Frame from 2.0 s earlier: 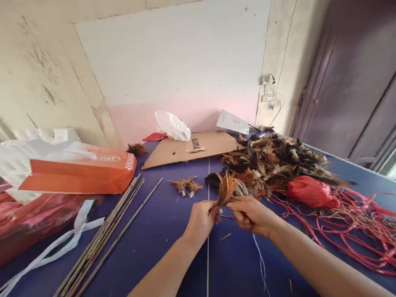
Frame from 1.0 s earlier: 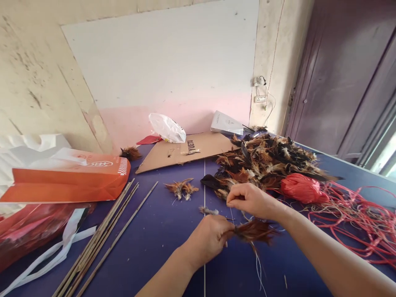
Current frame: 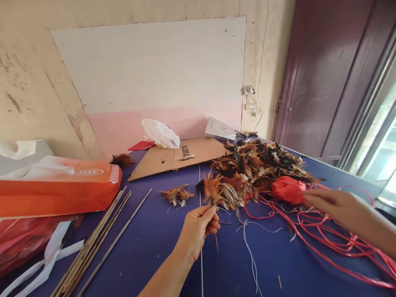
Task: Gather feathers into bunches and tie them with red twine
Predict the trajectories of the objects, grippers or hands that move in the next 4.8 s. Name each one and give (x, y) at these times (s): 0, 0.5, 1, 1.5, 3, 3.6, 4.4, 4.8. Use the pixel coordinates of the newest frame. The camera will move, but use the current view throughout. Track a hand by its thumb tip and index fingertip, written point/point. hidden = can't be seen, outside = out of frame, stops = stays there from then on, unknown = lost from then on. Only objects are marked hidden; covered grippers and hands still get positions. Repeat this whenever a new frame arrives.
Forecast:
orange-brown feather bunch: (212, 192) (205, 193) (203, 193) (206, 193) (213, 197) (219, 203) (211, 214) (212, 215)
left hand: (216, 207)/(218, 210) (211, 206)/(212, 211) (208, 205)/(208, 210) (211, 207)/(211, 209) (214, 210)/(216, 217) (215, 217)/(215, 227) (221, 223)/(220, 232) (224, 233)/(222, 233)

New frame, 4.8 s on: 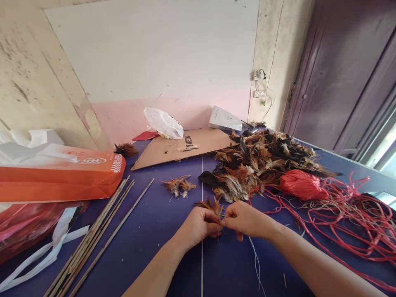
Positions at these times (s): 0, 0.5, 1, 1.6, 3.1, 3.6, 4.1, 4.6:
left hand: (227, 228)/(224, 226) (227, 222)/(224, 224) (224, 229)/(222, 231) (221, 229)/(218, 229) (215, 229)/(217, 230) (213, 221)/(215, 227) (208, 219)/(211, 224) (206, 219)/(210, 223)
right hand: (223, 223)/(229, 230) (227, 213)/(224, 214) (227, 226)/(221, 227) (226, 231)/(223, 234) (224, 228)/(215, 223) (219, 227)/(211, 224) (220, 225)/(214, 220) (216, 221)/(216, 222)

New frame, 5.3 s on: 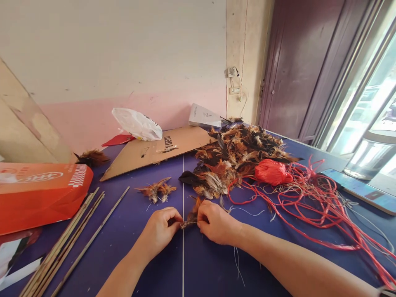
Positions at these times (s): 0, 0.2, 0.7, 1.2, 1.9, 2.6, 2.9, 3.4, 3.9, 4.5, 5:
orange-brown feather bunch: (194, 212) (193, 211) (194, 210) (192, 217) (187, 216) (189, 214) (188, 214) (189, 214) (187, 213) (183, 213) (188, 213)
left hand: (179, 221)/(182, 226) (177, 224)/(180, 228) (187, 223)/(183, 226) (194, 228)/(189, 230) (194, 227)/(187, 224) (194, 227)/(192, 229) (193, 227)/(191, 227) (192, 232)/(190, 228) (190, 229)/(195, 227) (186, 225)/(194, 212) (186, 225)/(193, 211)
right hand: (203, 223)/(203, 226) (203, 222)/(203, 225) (203, 222)/(204, 224) (204, 221)/(203, 222) (201, 225)/(200, 228) (200, 223)/(193, 219) (198, 223)/(197, 226) (198, 228)/(195, 231) (199, 225)/(195, 229) (197, 221)/(191, 224) (196, 222)/(191, 223)

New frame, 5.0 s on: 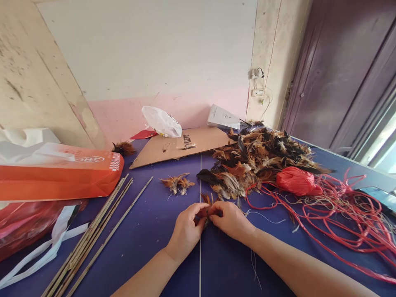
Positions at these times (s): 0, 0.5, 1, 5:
orange-brown feather bunch: (206, 207) (208, 208) (209, 210) (200, 198)
left hand: (204, 218)/(211, 206) (206, 217)/(211, 213) (204, 223)/(205, 228) (191, 209)/(191, 211)

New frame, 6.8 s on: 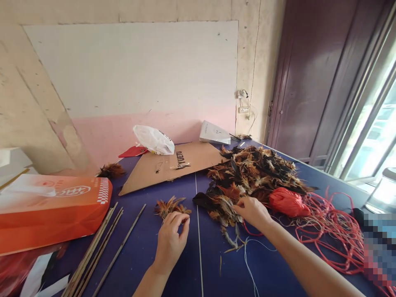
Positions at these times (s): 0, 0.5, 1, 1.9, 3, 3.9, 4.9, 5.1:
dark brown and cream feather bunch: hidden hidden hidden hidden (233, 208) (217, 210) (207, 212) (203, 210)
left hand: (188, 220)/(190, 218) (196, 225)/(200, 221) unknown
right hand: (234, 206)/(238, 210) (232, 206)/(234, 210) (231, 206)/(234, 210) (231, 204)/(233, 207) (237, 197)/(239, 199) (221, 211)/(223, 212) (232, 210)/(232, 214) (232, 209)/(231, 202)

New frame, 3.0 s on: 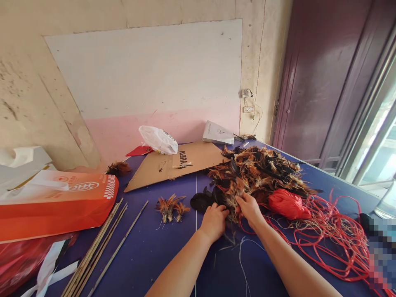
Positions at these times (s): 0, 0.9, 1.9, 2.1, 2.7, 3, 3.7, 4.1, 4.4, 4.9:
dark brown and cream feather bunch: (230, 208) (212, 209) (203, 211) (199, 208) (201, 209) (203, 210) (205, 213) (203, 214) (206, 213) (207, 212)
left hand: (224, 219)/(232, 215) (218, 219)/(218, 224) (203, 227)/(203, 226) (201, 225)/(200, 225) (207, 228)/(207, 226) (207, 228)/(207, 227) (203, 225)/(205, 226) stops
right hand: (235, 197)/(237, 199) (217, 210)/(219, 211) (230, 209)/(229, 214) (229, 208)/(229, 202) (208, 219)/(208, 220) (209, 219)/(211, 226) (209, 219)/(212, 222) (208, 224)/(211, 226) stops

